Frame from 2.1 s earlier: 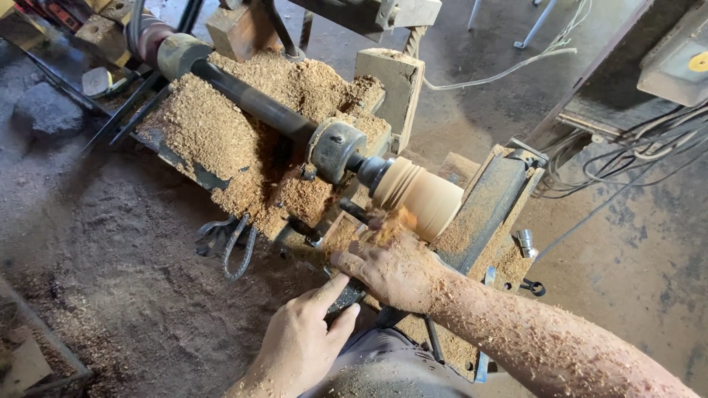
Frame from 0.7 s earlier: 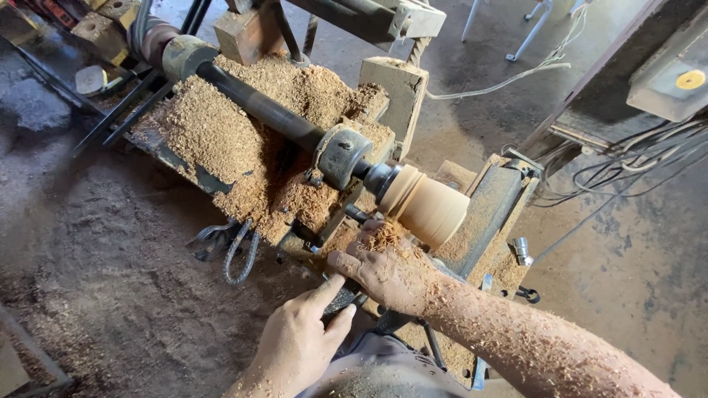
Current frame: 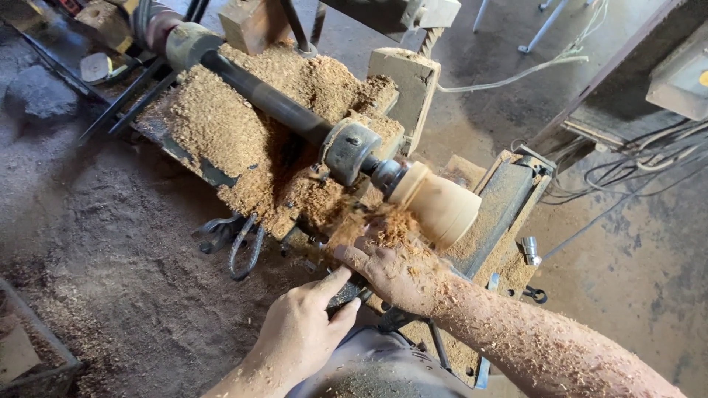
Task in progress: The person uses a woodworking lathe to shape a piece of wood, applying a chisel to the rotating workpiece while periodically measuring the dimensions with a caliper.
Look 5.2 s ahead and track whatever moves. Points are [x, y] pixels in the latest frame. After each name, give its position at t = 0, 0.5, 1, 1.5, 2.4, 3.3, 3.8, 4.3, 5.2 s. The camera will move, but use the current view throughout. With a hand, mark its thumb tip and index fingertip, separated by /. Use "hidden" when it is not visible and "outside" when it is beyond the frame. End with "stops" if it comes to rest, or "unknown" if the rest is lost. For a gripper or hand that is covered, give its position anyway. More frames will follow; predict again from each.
wood chisel with dark handle: [346, 293] [341, 292] [341, 291] [339, 288] [342, 287] [356, 299] [362, 306] [369, 314] [371, 313]
left hand: [354, 306]/[355, 272] [347, 305]/[350, 268] [349, 303]/[346, 273] [348, 301]/[347, 273] [350, 301]/[352, 268] [362, 315]/[359, 289] [369, 320]/[369, 287] [375, 329]/[371, 292] [375, 327]/[376, 284]
right hand: [367, 268]/[330, 244] [363, 274]/[327, 244] [347, 265]/[335, 253] [352, 260]/[335, 245] [352, 267]/[331, 240] [360, 273]/[345, 259] [369, 283]/[347, 263] [391, 305]/[353, 269] [392, 288]/[354, 273]

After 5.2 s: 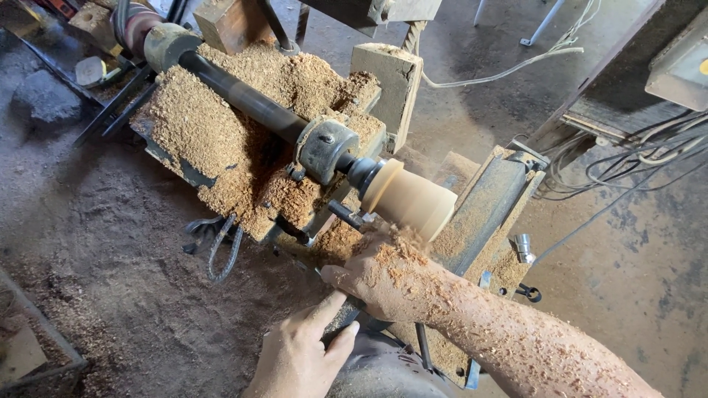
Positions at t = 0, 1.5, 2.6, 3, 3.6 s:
wood chisel with dark handle: [345, 314] [329, 295] [318, 308] [318, 298] [324, 300]
left hand: [350, 329]/[352, 285] [335, 309]/[332, 275] [332, 317]/[323, 287] [329, 308]/[322, 288] [335, 306]/[320, 283]
right hand: [367, 289]/[327, 274] [337, 265]/[312, 247] [323, 284]/[292, 268] [322, 275]/[294, 256] [371, 223]/[358, 201]

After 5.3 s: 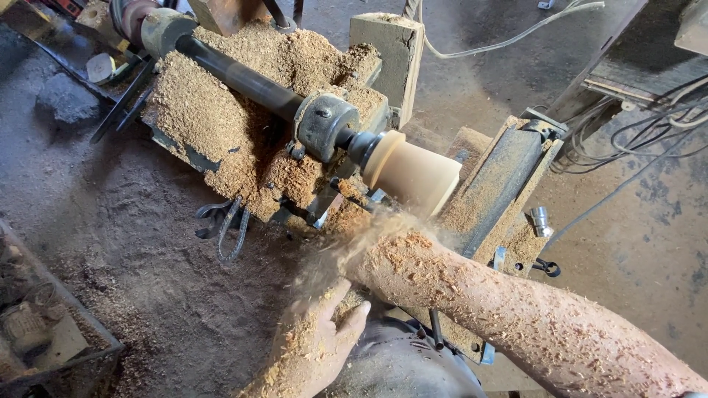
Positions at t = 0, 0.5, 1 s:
right hand: [355, 204]/[363, 238] [384, 268]/[346, 250] [354, 265]/[329, 250]

